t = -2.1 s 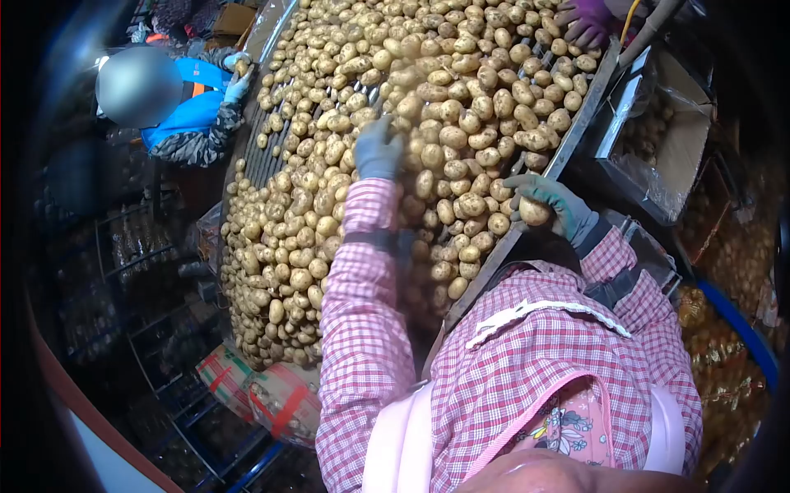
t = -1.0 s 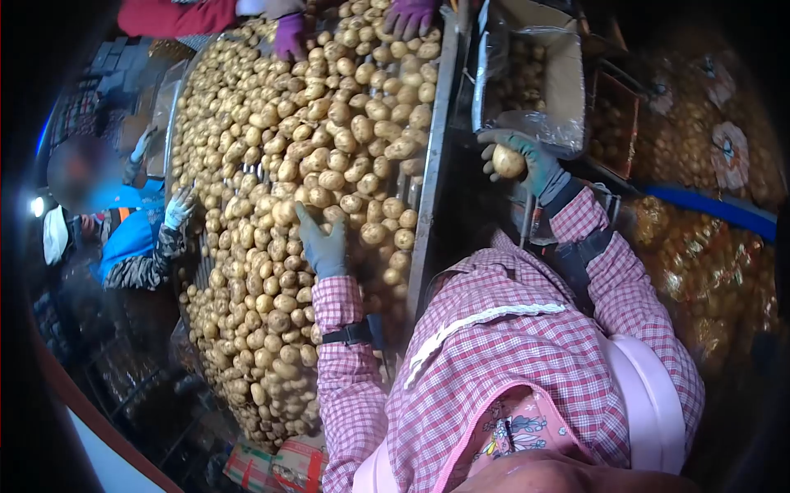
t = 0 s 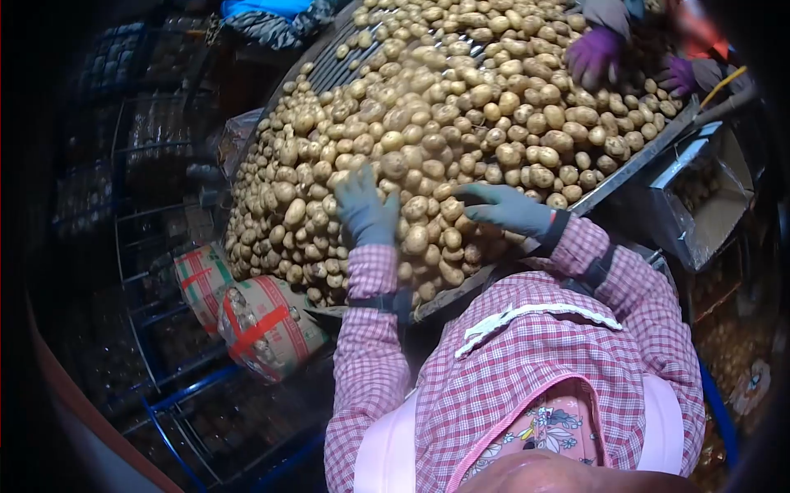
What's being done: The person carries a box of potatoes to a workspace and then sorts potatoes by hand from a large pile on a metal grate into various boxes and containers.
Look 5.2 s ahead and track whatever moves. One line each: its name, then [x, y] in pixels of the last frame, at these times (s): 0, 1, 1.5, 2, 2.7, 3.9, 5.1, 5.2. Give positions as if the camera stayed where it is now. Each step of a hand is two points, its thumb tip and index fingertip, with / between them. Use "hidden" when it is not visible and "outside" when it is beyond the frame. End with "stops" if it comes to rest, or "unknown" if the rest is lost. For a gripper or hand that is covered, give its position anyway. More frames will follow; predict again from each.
brownish potato: hidden hidden hidden [460, 122] [672, 271] hidden hidden hidden
pale oval potato: hidden hidden hidden [391, 179] [684, 242] hidden hidden hidden
brown oval potato: hidden hidden hidden hidden hidden [464, 203] [525, 222] [524, 224]
left hand: [392, 194]/[363, 165] [483, 119]/[470, 95] [376, 211]/[370, 201] [399, 183]/[389, 165] [504, 227]/[505, 194] [380, 243]/[372, 228] [423, 174]/[414, 151] [415, 168]/[406, 148]
right hand: [470, 211]/[457, 194] [513, 91]/[513, 93] [462, 60]/[464, 46] [454, 99]/[441, 111] [692, 248]/[681, 235] [455, 176]/[445, 193] [517, 194]/[502, 193] [514, 197]/[499, 195]

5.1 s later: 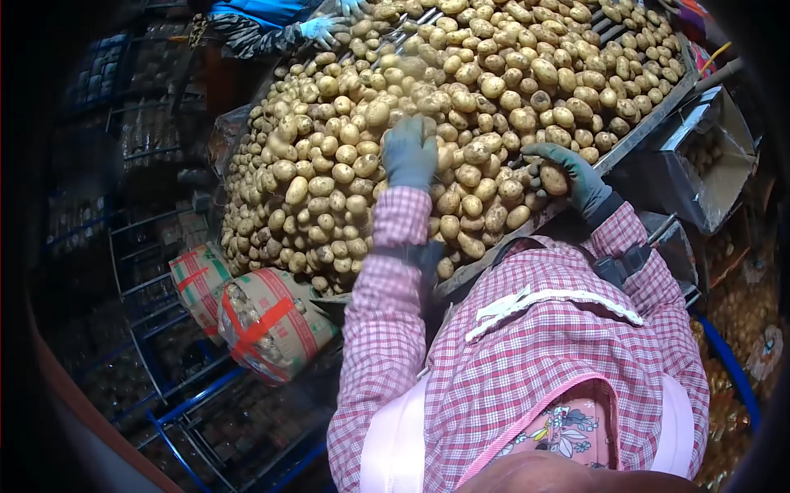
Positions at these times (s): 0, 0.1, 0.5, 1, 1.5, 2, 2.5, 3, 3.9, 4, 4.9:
brown oval potato: [553, 180] [552, 182] [554, 187] [659, 196] [747, 189] [756, 239] hidden hidden hidden hidden hidden
yellow potato: [426, 127] [425, 124] [524, 163] [655, 161] [752, 163] [764, 223] hidden hidden hidden hidden hidden
small round potato: hidden hidden hidden hidden hidden hidden hidden hidden [501, 46] [522, 57] [686, 172]
yellow oval potato: hidden hidden hidden hidden hidden hidden hidden hidden [429, 45] [423, 43] [684, 135]
left hand: [437, 138]/[426, 114] [428, 133]/[416, 114] [531, 177]/[529, 146] [585, 173]/[602, 148] [426, 149]/[417, 129] [379, 127]/[361, 101] [460, 110]/[442, 76] [399, 135]/[392, 120] [425, 50]/[417, 40] [419, 41]/[422, 33] [455, 113]/[457, 102]
right hand: [543, 151]/[526, 152] [540, 153]/[522, 154] [533, 158]/[516, 163] [671, 163]/[655, 149] [755, 171]/[750, 157] [768, 219]/[769, 224] [680, 86]/[670, 70] [425, 64]/[421, 54] [502, 38]/[489, 42] [509, 37]/[497, 44] [695, 141]/[681, 135]

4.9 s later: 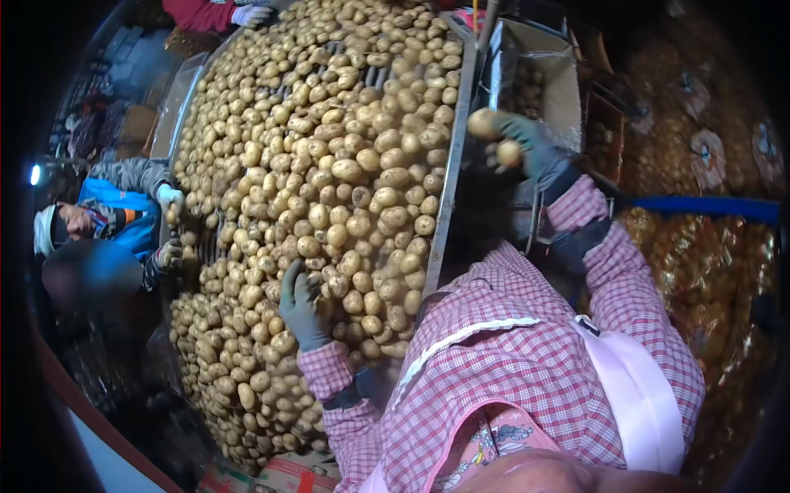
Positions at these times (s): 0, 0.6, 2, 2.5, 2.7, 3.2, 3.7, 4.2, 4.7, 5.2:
small round potato: [509, 153] [573, 128] hidden hidden hidden hidden hidden hidden hidden hidden
blemished oblong potato: hidden hidden [403, 158] hidden hidden hidden [399, 118] [434, 122] [404, 133] [380, 156]
left hand: [301, 276]/[297, 263] [327, 275]/[291, 255] [324, 226]/[308, 213] [364, 283]/[322, 255] [348, 216]/[310, 188] [285, 139]/[257, 137] [293, 200]/[270, 211] [267, 314]/[239, 321] [290, 225]/[255, 250] [289, 244]/[273, 240]
right hand: [496, 121]/[483, 124] [575, 100]/[570, 100] [381, 144]/[378, 154] [406, 231]/[391, 230] [395, 209]/[391, 207] [327, 141]/[321, 141] [376, 102]/[367, 108] [410, 107]/[400, 109] [380, 118]/[371, 122] [353, 142]/[348, 151]

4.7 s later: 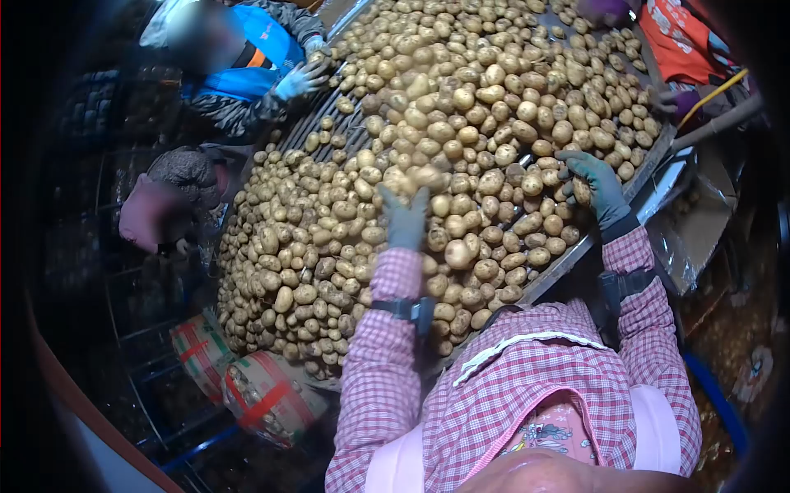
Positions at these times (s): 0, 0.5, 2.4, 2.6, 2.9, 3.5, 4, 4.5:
blemished oblong potato: [581, 190] [550, 195] [557, 159] [554, 187] [602, 238] hidden hidden hidden
pale round potato: hidden hidden [547, 127] [546, 154] [604, 204] hidden hidden hidden
yellow potato: hidden hidden [477, 102] [533, 170] [585, 219] hidden hidden hidden
left hand: [429, 191]/[378, 188] [419, 209]/[403, 191] [466, 93]/[480, 89] [539, 175]/[533, 140] [548, 233]/[548, 201] [452, 109]/[446, 93] [406, 126]/[387, 109] [427, 226]/[415, 206]
right hand: [572, 161]/[560, 156] [537, 166]/[525, 167] [567, 115]/[526, 113] [552, 166]/[548, 139] [625, 200]/[599, 192] [685, 196]/[675, 180] [585, 160]/[570, 160] [485, 75]/[485, 66]

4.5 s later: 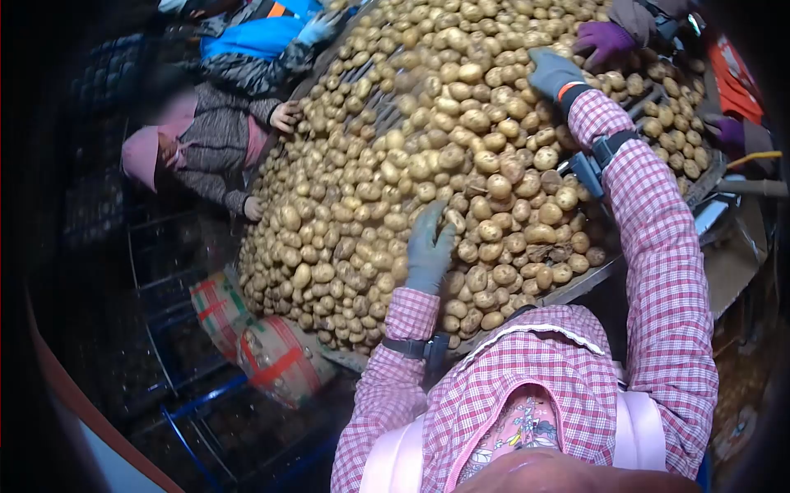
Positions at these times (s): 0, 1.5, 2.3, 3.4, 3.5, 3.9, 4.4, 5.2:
brownish potato: hidden [519, 241] [522, 291] hidden hidden hidden hidden hidden
left hand: [450, 227]/[441, 204] [436, 196]/[430, 177] [466, 274]/[467, 241] [463, 255]/[460, 219] [464, 245]/[459, 215] [483, 214]/[485, 184] [551, 233]/[565, 211] [664, 314]/[683, 300]
right hand: [533, 68]/[535, 56] [508, 213]/[494, 224] [517, 258]/[506, 257] [481, 320]/[480, 296] [528, 295]/[524, 278] [732, 293]/[740, 298] [708, 353]/[708, 347] [689, 417]/[692, 407]

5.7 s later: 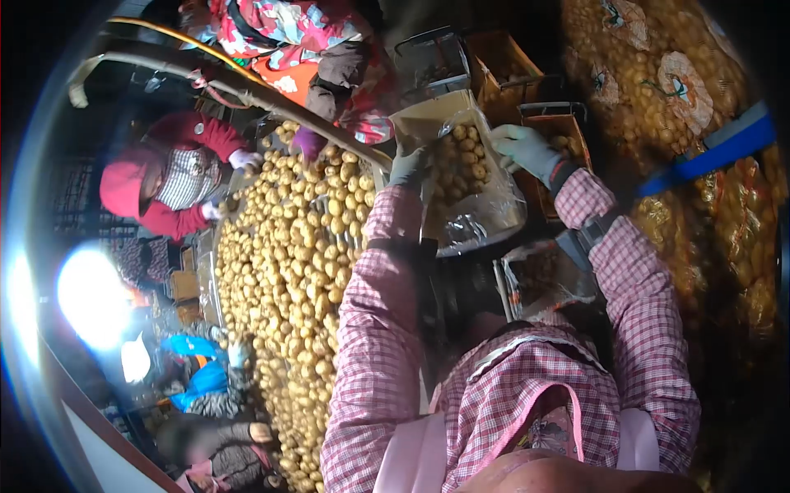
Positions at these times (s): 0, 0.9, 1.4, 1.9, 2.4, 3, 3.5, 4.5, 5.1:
cardboard box: [459, 170] [459, 170] [459, 170] [459, 170] [459, 170] [459, 170] [459, 177] [449, 178] [444, 174]
clear plastic liner: [462, 185] [464, 188] [462, 172] [462, 180] [464, 185] [464, 184] [470, 201] [462, 203] [455, 196]
left hand: [424, 149]/[414, 142] [430, 145]/[432, 145] [393, 120]/[396, 118] [394, 116]/[388, 118] [386, 122]/[387, 122] [390, 120]/[393, 118] [394, 127]/[398, 125] [394, 146]/[407, 143] [401, 167]/[390, 157]
right hand: [494, 142]/[490, 138] [464, 125]/[463, 124] [479, 80]/[475, 79] [491, 87]/[491, 86] [477, 92]/[476, 89] [477, 86]/[474, 87] [486, 117]/[488, 121] [496, 139]/[493, 140] [491, 137]/[491, 137]

